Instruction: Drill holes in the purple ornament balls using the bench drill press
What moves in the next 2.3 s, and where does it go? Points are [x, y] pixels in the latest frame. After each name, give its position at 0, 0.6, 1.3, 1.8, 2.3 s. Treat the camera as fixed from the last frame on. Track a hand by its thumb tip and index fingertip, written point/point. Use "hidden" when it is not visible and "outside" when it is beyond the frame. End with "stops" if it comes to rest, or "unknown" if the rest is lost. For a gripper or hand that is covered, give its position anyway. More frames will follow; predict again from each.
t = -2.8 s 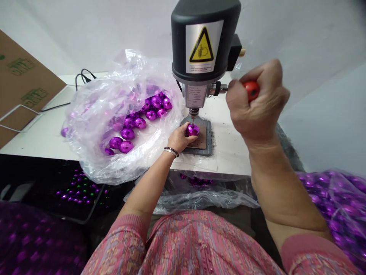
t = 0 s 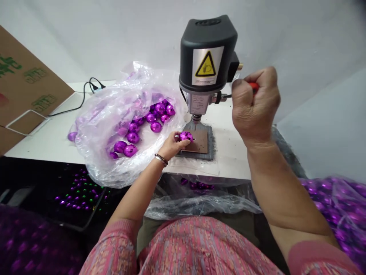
drill press lever with red knob: [253, 87] [256, 65] [243, 110] [237, 121] [236, 124]
purple ornament ball: [186, 137] [192, 135] [195, 135] stops
left hand: [190, 142]/[184, 135] [195, 141]/[190, 130] [197, 142]/[194, 129] stops
right hand: [236, 80]/[243, 88] [236, 62]/[252, 69] [229, 103]/[233, 106] [227, 115]/[227, 116] [226, 121]/[226, 121]

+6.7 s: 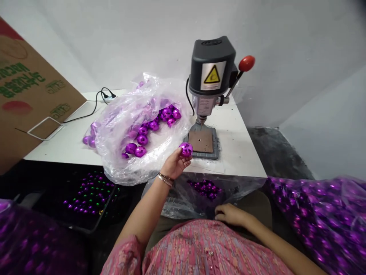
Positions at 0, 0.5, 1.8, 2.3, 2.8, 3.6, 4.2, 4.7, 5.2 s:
drill press lever with red knob: [246, 63] [246, 63] [246, 63] [246, 63] [246, 63] [252, 87] [241, 118] [238, 124] [252, 82]
purple ornament ball: [186, 150] [194, 139] [197, 135] [200, 136] [201, 136] [201, 136] [201, 136] [201, 136] [200, 147]
clear plastic bag: [201, 199] [205, 192] stops
left hand: [183, 146]/[187, 150] [198, 143]/[192, 134] [200, 138]/[196, 130] [203, 142]/[198, 131] [203, 142]/[197, 130] [203, 142]/[197, 130] [203, 142]/[197, 131] [204, 142]/[197, 130] [196, 154]/[201, 140]
right hand: [213, 213]/[213, 208] [213, 175]/[210, 179] [204, 138]/[204, 137] [215, 138]/[211, 137] unknown

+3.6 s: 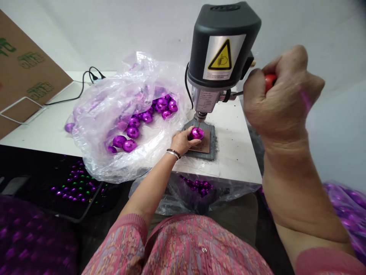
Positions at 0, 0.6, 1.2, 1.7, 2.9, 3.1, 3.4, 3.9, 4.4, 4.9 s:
drill press lever with red knob: [269, 82] [248, 120] [242, 127] [271, 75] [274, 38] [273, 36] [274, 38] [275, 37] [266, 91] [245, 123]
purple ornament ball: [197, 134] [197, 134] [198, 134] [195, 147] hidden hidden hidden hidden hidden hidden
purple ornament ball: [166, 115] [166, 115] [166, 115] [166, 115] [187, 133] [190, 133] [195, 133] [198, 133] stops
left hand: [199, 141]/[194, 127] [199, 141]/[194, 127] [200, 141]/[194, 127] [190, 154]/[197, 138] [189, 134]/[185, 132] [193, 135]/[186, 131] [196, 137]/[191, 130] [198, 141]/[193, 127] stops
right hand: [255, 70]/[259, 72] [236, 112]/[240, 113] [232, 122]/[235, 123] [265, 58]/[261, 70] [262, 39]/[269, 47] [263, 37]/[271, 46] [263, 35]/[272, 44] [265, 33]/[273, 43] [254, 79]/[255, 87] [231, 116]/[235, 116]

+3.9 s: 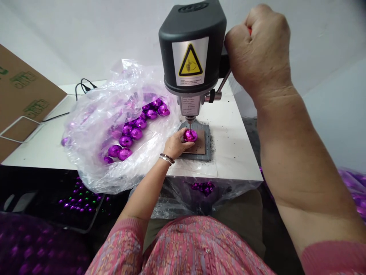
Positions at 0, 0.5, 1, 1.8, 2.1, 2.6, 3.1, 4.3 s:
drill press lever with red knob: [249, 33] [245, 91] [233, 124] [230, 128] [248, 83] [249, 88] [250, 69] [251, 38]
purple ornament ball: [190, 136] [191, 136] [191, 137] [189, 138] [185, 149] [186, 221] hidden hidden
purple ornament ball: [136, 133] [136, 133] [136, 133] [136, 133] [136, 133] [137, 135] [162, 139] [191, 136]
left hand: [193, 143]/[187, 129] [194, 144]/[188, 129] [194, 143]/[188, 129] [194, 143]/[189, 129] [188, 156]/[191, 138] [142, 137]/[135, 133] [164, 146]/[160, 130] [194, 142]/[190, 128]
right hand: [239, 29]/[247, 39] [231, 80]/[235, 87] [217, 118]/[223, 117] [222, 119]/[225, 120] [233, 74]/[236, 82] [231, 81]/[236, 87] [234, 61]/[240, 72] [237, 35]/[247, 45]

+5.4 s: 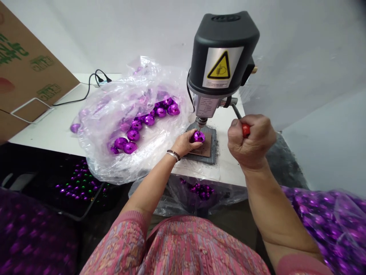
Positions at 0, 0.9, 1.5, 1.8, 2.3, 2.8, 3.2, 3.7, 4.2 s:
drill press lever with red knob: [245, 130] [274, 82] [276, 90] [276, 82] [278, 47] [277, 44] [277, 46] [258, 112] [246, 128]
purple ornament ball: [199, 137] [196, 145] [183, 205] hidden hidden hidden hidden hidden hidden
purple ornament ball: [130, 147] [130, 147] [130, 147] [157, 136] [185, 137] [195, 135] [199, 137] stops
left hand: [201, 144]/[198, 130] [198, 153]/[201, 136] [136, 150]/[129, 144] [159, 142]/[152, 129] [189, 138]/[184, 131] [198, 141]/[193, 130] [201, 145]/[198, 130] stops
right hand: [232, 123]/[236, 122] [260, 71]/[256, 83] [258, 82]/[253, 93] [264, 70]/[258, 81] [265, 41]/[277, 54] [265, 38]/[277, 49] [264, 35]/[279, 49] [244, 102]/[249, 105] [236, 122]/[237, 121]

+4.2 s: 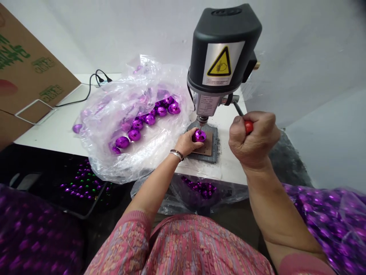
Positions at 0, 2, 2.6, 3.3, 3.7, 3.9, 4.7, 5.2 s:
drill press lever with red knob: [248, 126] hidden [280, 36] [279, 38] [279, 65] [255, 118] [246, 131] [282, 58]
purple ornament ball: [134, 135] [170, 132] [194, 134] [201, 136] [200, 136] [200, 136] [199, 137] [195, 146]
left hand: [203, 144]/[200, 130] [170, 133]/[167, 128] [196, 139]/[189, 131] [201, 144]/[199, 130] [202, 144]/[198, 129] [202, 143]/[198, 129] [201, 144]/[200, 130] [198, 156]/[201, 138]

